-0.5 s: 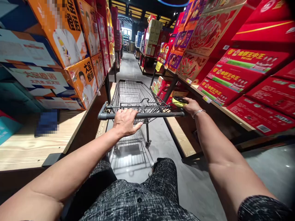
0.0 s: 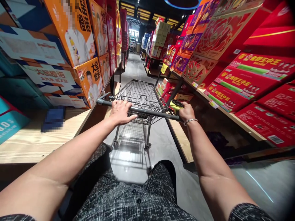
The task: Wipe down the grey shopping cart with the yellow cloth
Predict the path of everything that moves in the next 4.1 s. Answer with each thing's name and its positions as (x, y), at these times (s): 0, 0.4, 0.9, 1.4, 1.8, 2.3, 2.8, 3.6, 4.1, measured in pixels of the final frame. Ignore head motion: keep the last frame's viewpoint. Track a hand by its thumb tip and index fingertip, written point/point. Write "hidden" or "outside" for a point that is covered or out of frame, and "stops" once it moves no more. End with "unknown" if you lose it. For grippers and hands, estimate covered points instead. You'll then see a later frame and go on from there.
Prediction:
grey wire shopping cart: (137, 106) (139, 107) (141, 107) (142, 109) (145, 108) (142, 110) (142, 112) (148, 120) (150, 130)
yellow and black cloth: (175, 107) (165, 108) (147, 113) (150, 113) (129, 118) (149, 116) (144, 112) (138, 110) (135, 115)
left hand: (137, 115)/(131, 107) (126, 101)/(124, 95) (147, 123)/(143, 119) (131, 119)/(129, 121) (119, 108)/(124, 119) (120, 113)/(118, 119) (128, 125)/(128, 111) (116, 102)/(106, 95) (112, 96)/(109, 88)
right hand: (179, 110)/(177, 106) (169, 112)/(166, 107) (153, 119)/(148, 112) (151, 121)/(150, 113) (129, 127)/(121, 121) (150, 121)/(147, 118) (149, 116)/(145, 109) (144, 117)/(139, 109) (139, 120)/(135, 115)

